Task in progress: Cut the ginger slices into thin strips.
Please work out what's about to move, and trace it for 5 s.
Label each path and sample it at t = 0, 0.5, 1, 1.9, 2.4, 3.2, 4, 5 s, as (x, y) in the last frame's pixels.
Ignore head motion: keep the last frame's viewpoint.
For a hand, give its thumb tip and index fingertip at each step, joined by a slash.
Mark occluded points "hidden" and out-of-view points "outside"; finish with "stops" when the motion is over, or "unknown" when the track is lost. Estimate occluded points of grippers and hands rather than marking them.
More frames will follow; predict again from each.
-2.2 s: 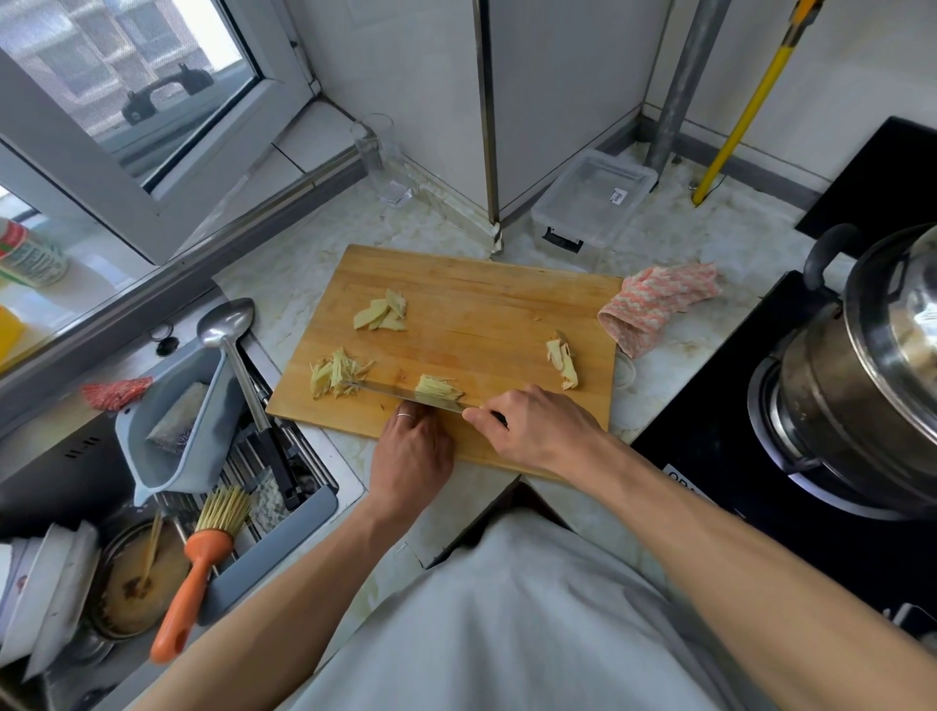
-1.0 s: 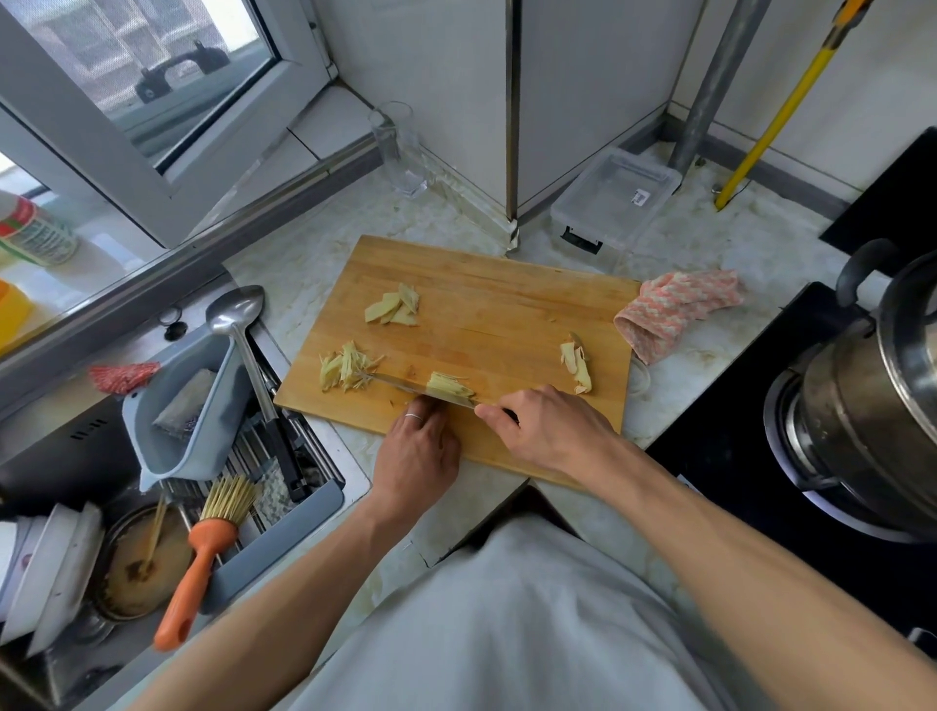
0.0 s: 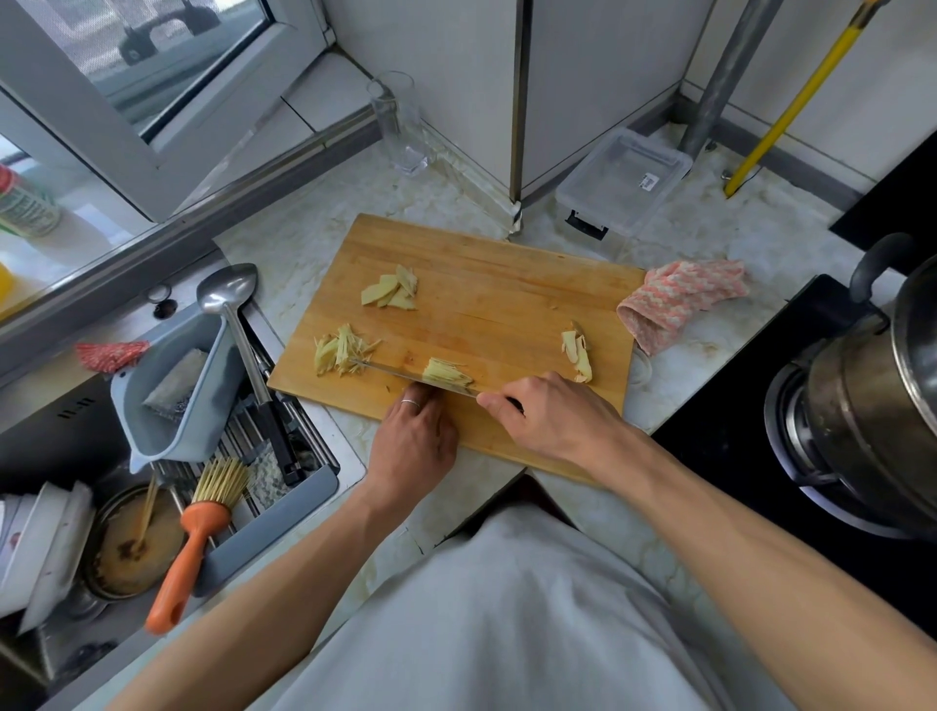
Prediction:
kitchen knife with black handle: (454, 388) (455, 391) (472, 367) (476, 370) (469, 383) (460, 386) stops
left hand: (443, 420)/(443, 408) (442, 420)/(444, 402) (434, 420)/(435, 389) (424, 389)/(426, 381) (427, 395)/(426, 394) (426, 409)/(422, 409) (427, 412)/(423, 407) (425, 413)/(424, 402)
right hand: (479, 390)/(521, 421) (478, 393)/(516, 423) (494, 367)/(544, 402) (500, 372)/(546, 406) (486, 381)/(533, 415) (483, 386)/(515, 413) stops

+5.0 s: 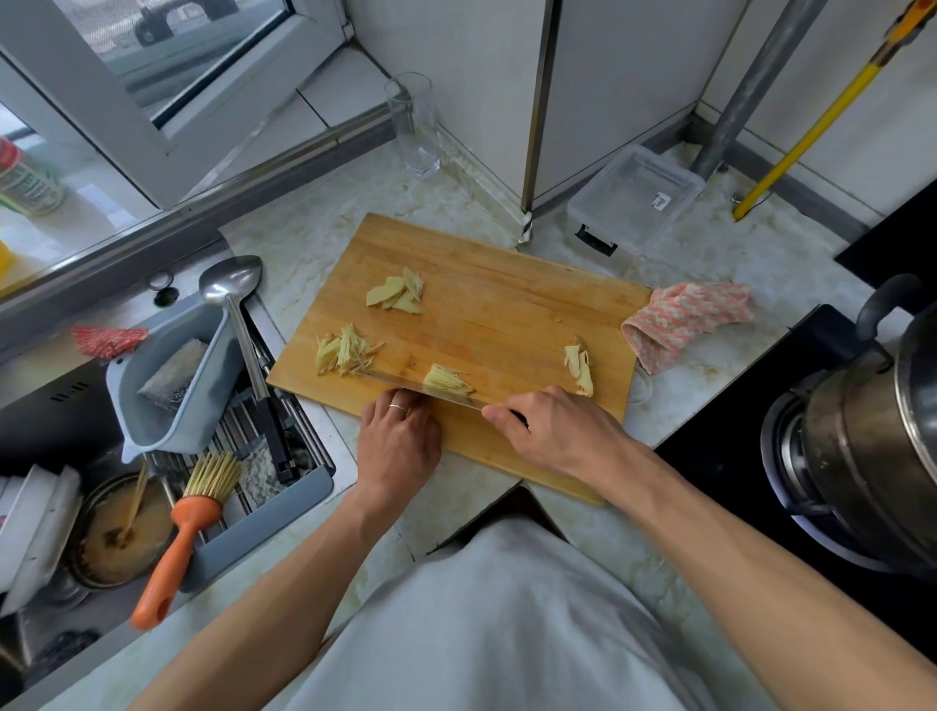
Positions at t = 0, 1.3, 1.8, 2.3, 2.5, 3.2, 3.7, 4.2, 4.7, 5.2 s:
right hand: (485, 405)/(512, 428) (484, 406)/(522, 437) (481, 407)/(525, 437) (479, 404)/(515, 431) (481, 405)/(515, 434) (478, 402)/(521, 433) (478, 404)/(523, 435) (478, 404)/(522, 434) (483, 405)/(528, 438) (480, 410)/(523, 444)

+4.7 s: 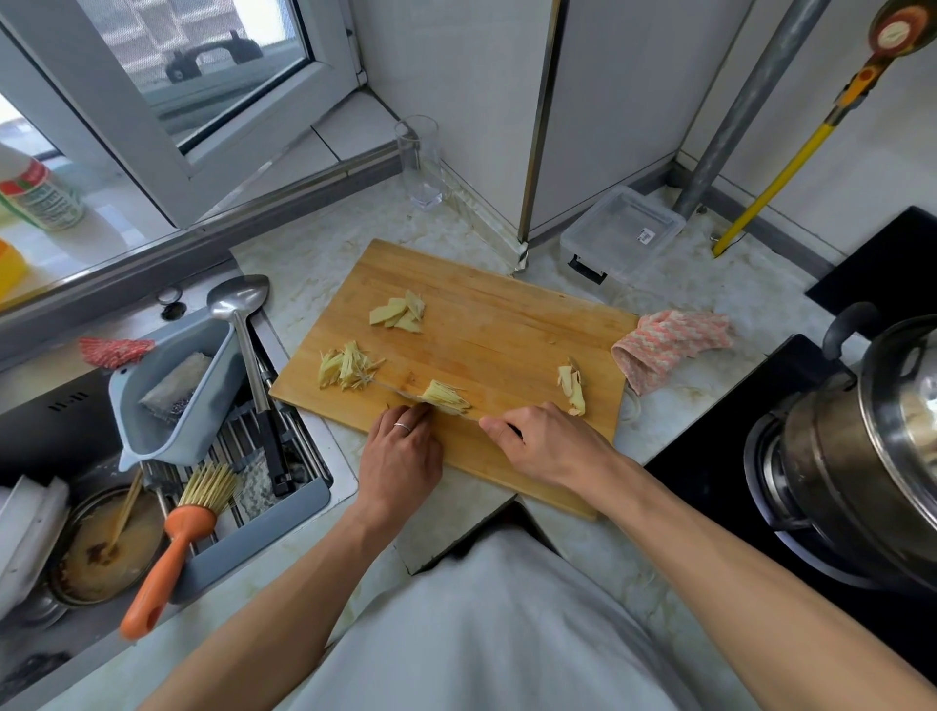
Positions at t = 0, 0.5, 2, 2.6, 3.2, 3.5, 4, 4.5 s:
kitchen knife with black handle: (458, 415) (458, 416) (473, 415) (463, 416) (451, 413) (485, 385) (492, 400) (463, 386)
bunch of thin ginger strips: (444, 397) (444, 397) (444, 397) (444, 397) (444, 397) (444, 397) (446, 394) (379, 363)
left hand: (427, 437)/(426, 420) (429, 436)/(426, 423) (428, 439)/(435, 412) (432, 439)/(438, 416) (429, 441)/(439, 421) (421, 413)/(430, 395) (443, 412)/(456, 393) (387, 370)/(385, 362)
right hand: (481, 416)/(524, 447) (478, 420)/(520, 454) (489, 405)/(531, 441) (478, 412)/(518, 449) (468, 412)/(499, 448) (498, 377)/(521, 424) (507, 390)/(518, 440) (474, 371)/(488, 417)

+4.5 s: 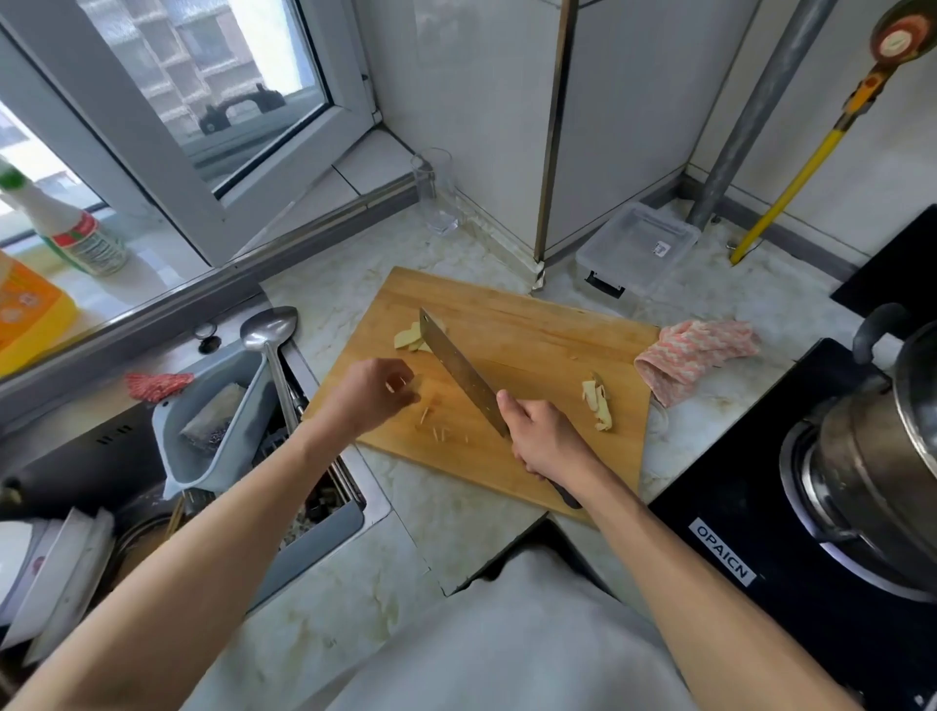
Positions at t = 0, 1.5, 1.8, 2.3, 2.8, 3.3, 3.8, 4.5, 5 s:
kitchen knife with black handle: (489, 405) (378, 325) (391, 325) (377, 329) (387, 329) (369, 335) (370, 338) (380, 340) (392, 325)
bunch of thin ginger strips: (406, 386) (372, 368) (367, 364) (375, 370) (372, 374) (377, 373) (378, 374) (373, 380) (385, 382)
left hand: (414, 392)/(411, 385) (374, 384)/(376, 373) (363, 371)/(364, 365) (365, 376)/(365, 373) (359, 376)/(358, 370) (373, 385)/(373, 374) (377, 389)/(365, 376) (359, 381)/(356, 375) (344, 376)/(373, 361)
right hand: (499, 389)/(515, 434) (382, 367)/(381, 350) (396, 364)/(393, 349) (381, 371)/(379, 349) (388, 370)/(392, 347) (377, 379)/(371, 357) (381, 384)/(388, 375) (393, 372)/(393, 368) (409, 358)/(408, 332)

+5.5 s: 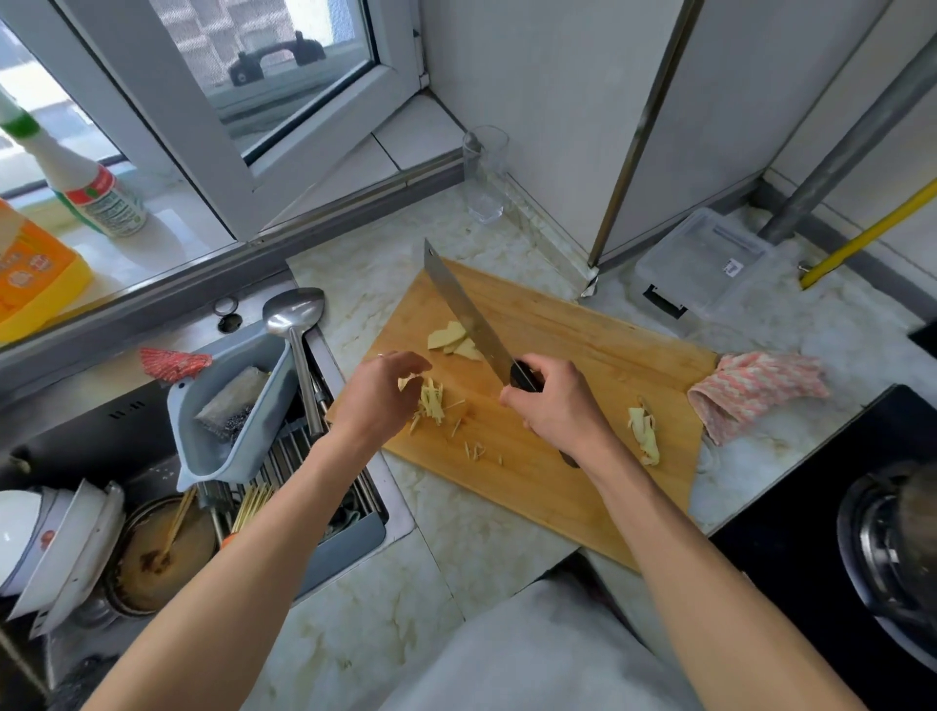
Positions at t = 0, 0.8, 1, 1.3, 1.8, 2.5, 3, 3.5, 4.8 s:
kitchen knife with black handle: (493, 349) (544, 377) (563, 384) (591, 398) (595, 398) (599, 413) (590, 400) (602, 400) (620, 432)
stack of ginger slices: (455, 340) (455, 340) (471, 350) (531, 401) (536, 398) (538, 411) (536, 405) stops
left hand: (414, 372)/(431, 363) (423, 338)/(432, 330) (463, 368)/(466, 363) (512, 392)/(510, 386) (474, 329)/(473, 318) (520, 419)/(536, 395) (489, 340)/(473, 348) (478, 357)/(482, 358) (538, 424)/(530, 417)
right hand: (509, 389)/(506, 382) (548, 404)/(544, 395) (564, 410)/(559, 402) (591, 425)/(588, 427) (596, 424)/(593, 429) (602, 441)/(603, 446) (598, 430)/(597, 436) (611, 426)/(615, 429) (624, 461)/(621, 444)

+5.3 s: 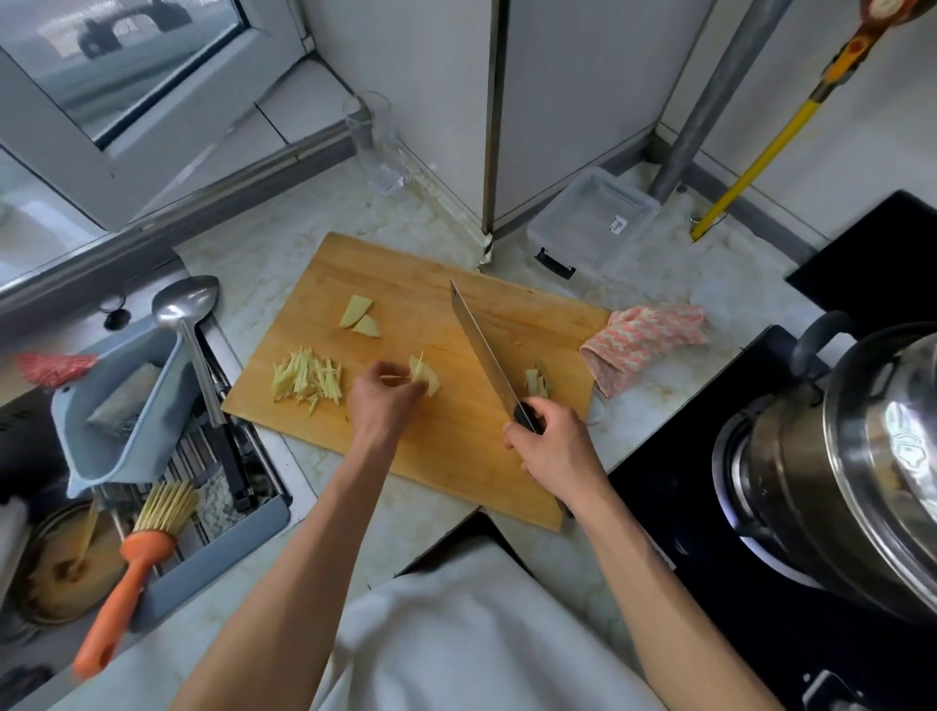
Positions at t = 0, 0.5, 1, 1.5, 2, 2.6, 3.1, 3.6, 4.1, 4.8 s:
kitchen knife with black handle: (508, 396) (507, 393) (473, 384) (470, 396) (471, 395) (475, 375) (478, 370) (476, 389) (478, 404) (485, 399)
stack of ginger slices: (423, 375) (422, 376) (422, 376) (427, 378) (428, 377) (427, 378) (427, 378) (427, 378) (431, 386) (438, 389)
left hand: (423, 382)/(409, 372) (403, 360)/(428, 355) (396, 377)/(396, 381) (423, 383)/(419, 382) (420, 390)/(417, 382) (365, 310)/(353, 301) (359, 313)/(352, 308) (413, 378)/(411, 385) (433, 396)/(430, 398) (432, 407)/(435, 391)
right hand: (509, 427)/(522, 424) (509, 422)/(521, 421) (474, 399)/(480, 419) (474, 409)/(481, 420) (474, 409)/(477, 423) (479, 393)/(489, 411) (481, 386)/(486, 406) (484, 398)/(489, 419) (490, 411)/(487, 425) (496, 407)/(496, 430)

